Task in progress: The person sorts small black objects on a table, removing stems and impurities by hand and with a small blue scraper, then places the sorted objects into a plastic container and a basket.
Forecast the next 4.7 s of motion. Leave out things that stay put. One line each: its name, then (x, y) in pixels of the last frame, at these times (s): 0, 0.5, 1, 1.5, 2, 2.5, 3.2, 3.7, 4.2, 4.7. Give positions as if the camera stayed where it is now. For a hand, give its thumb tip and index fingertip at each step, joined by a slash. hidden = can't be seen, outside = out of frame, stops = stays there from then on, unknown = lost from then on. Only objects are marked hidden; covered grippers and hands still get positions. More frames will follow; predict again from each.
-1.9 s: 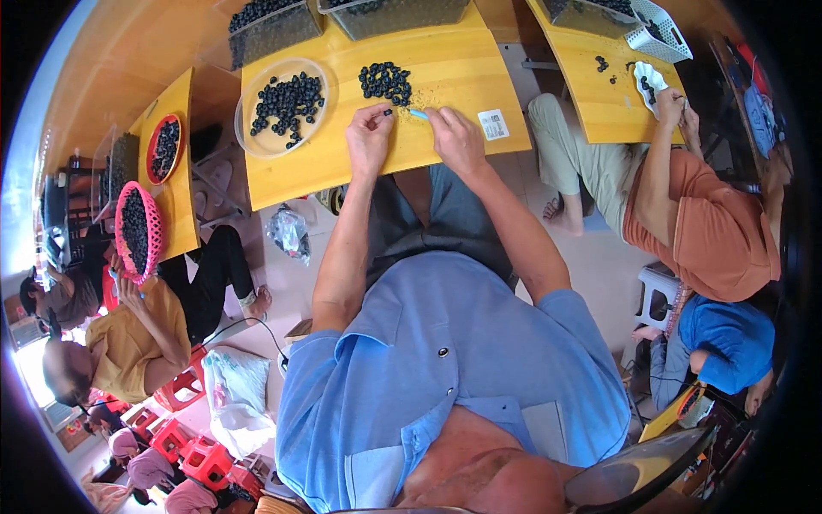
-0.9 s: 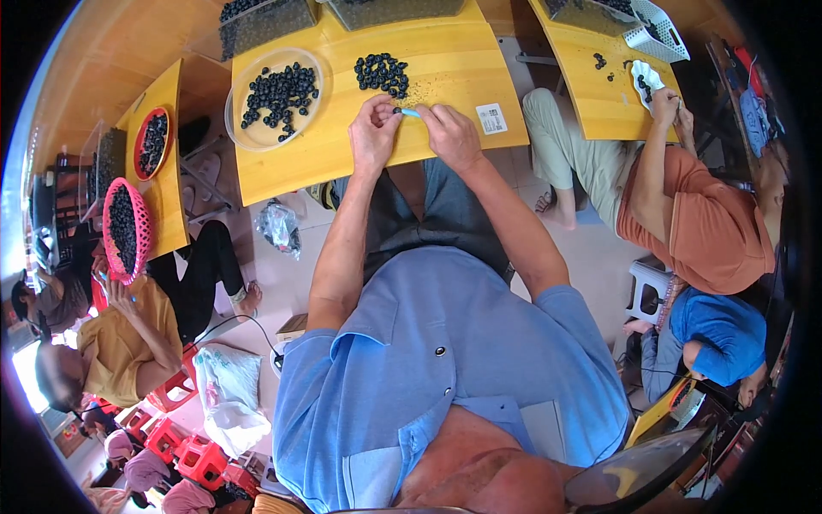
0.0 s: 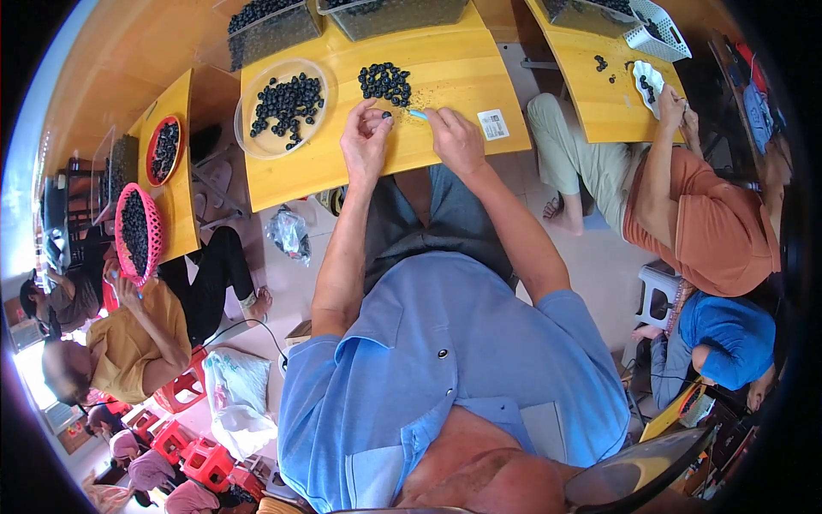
small black bean: hidden hidden hidden hidden (381, 114) (398, 121) (401, 121) (401, 120) (402, 120) (390, 122)
left hand: (388, 119)/(378, 104) (365, 116)/(360, 111) (327, 99)/(327, 85) (371, 106)/(366, 98) (386, 117)/(380, 110) (403, 122)/(398, 116) stops

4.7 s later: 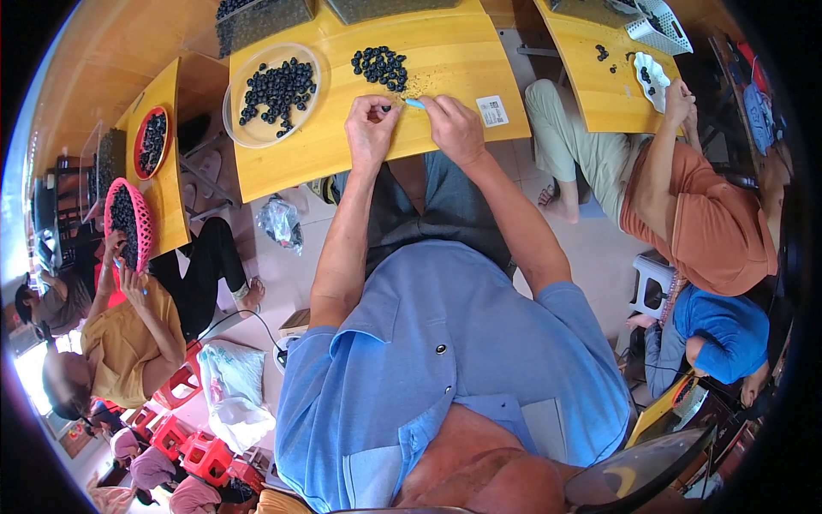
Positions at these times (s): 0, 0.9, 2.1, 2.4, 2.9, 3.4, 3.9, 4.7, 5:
small black bean: hidden hidden hidden hidden (384, 91) (388, 96) (397, 103) stops
left hand: (397, 108)/(387, 102) (397, 108)/(389, 97) (313, 88)/(306, 82) (342, 83)/(343, 72) (389, 95)/(382, 85) (395, 99)/(389, 91) (402, 106)/(392, 93) stops

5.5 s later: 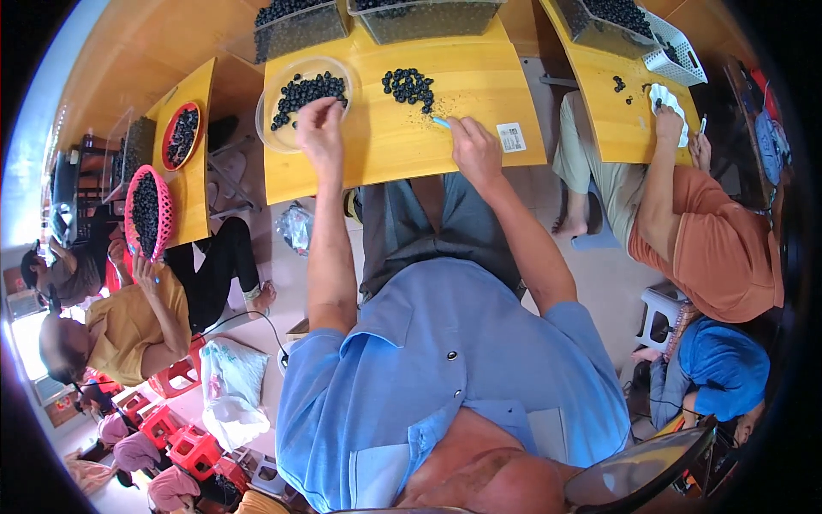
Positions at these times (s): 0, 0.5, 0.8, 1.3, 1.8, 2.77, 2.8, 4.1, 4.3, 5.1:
small black bean: hidden hidden (414, 107) (412, 122) (422, 123) (418, 122) (417, 120) hidden hidden hidden
small black bean: hidden hidden hidden hidden hidden hidden hidden (395, 108) (404, 111) (422, 126)
left hand: (339, 105)/(333, 101) (424, 111)/(416, 102) (420, 111)/(412, 104) (420, 126)/(414, 115) (425, 128)/(418, 115) (418, 125)/(415, 116) (418, 124)/(415, 117) (401, 111)/(399, 102) (409, 116)/(404, 107) (424, 131)/(416, 117)

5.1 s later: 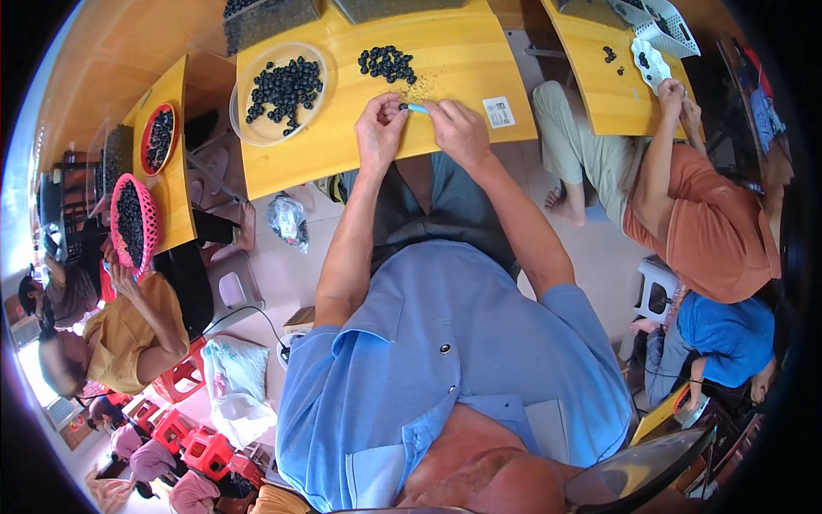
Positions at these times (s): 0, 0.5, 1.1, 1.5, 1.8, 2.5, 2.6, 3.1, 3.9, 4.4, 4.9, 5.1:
small black bean: hidden hidden hidden hidden (389, 79) (381, 99) (382, 99) (395, 104) (404, 105) (397, 103) hidden hidden
left hand: (406, 110)/(396, 96) (407, 112)/(396, 97) (386, 105)/(381, 95) (336, 77)/(334, 65) (396, 83)/(389, 75) (386, 100)/(384, 90) (386, 102)/(384, 91) (399, 108)/(395, 96) (407, 110)/(396, 94) (399, 107)/(391, 96) (330, 72)/(329, 62) (394, 76)/(401, 69)

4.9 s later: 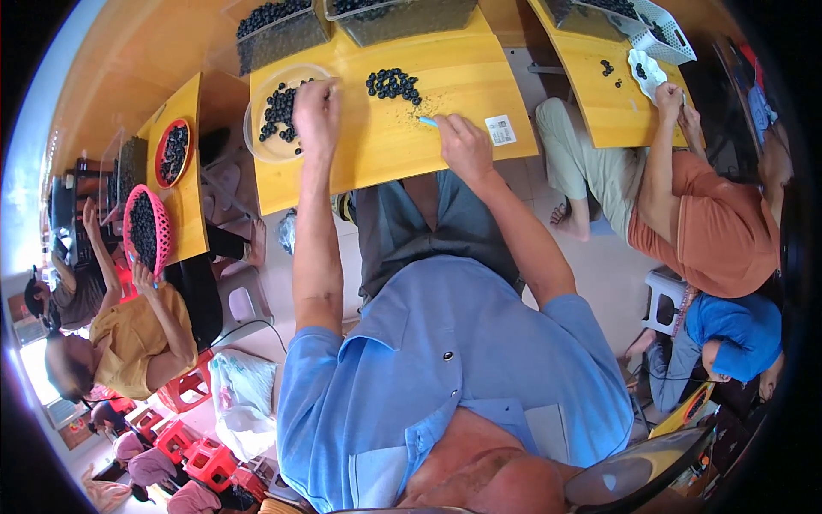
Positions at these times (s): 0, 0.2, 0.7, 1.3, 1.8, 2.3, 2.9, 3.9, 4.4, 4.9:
small black bean: (416, 102) (416, 102) (410, 106) (387, 109) (401, 118) (409, 123) (411, 123) hidden hidden hidden
small black bean: hidden hidden hidden hidden hidden hidden hidden hidden (381, 100) (395, 112)
left hand: (340, 94)/(339, 84) (400, 98)/(407, 91) (406, 112)/(410, 102) (387, 113)/(387, 107) (403, 122)/(398, 113) (411, 126)/(406, 115) (414, 128)/(405, 112) (360, 96)/(358, 87) (386, 103)/(379, 95) (399, 116)/(395, 107)

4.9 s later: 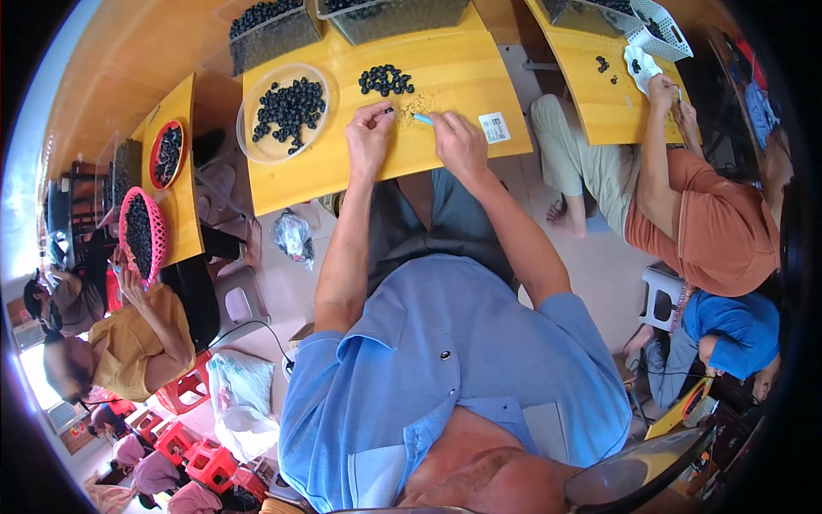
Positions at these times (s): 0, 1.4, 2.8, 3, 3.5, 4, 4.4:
small black bean: (388, 111) (404, 119) hidden hidden hidden hidden hidden
left hand: (392, 114)/(388, 105) (406, 123)/(397, 111) (365, 111)/(362, 103) (377, 116)/(372, 106) (385, 117)/(381, 112) (389, 121)/(382, 112) (393, 121)/(385, 112)

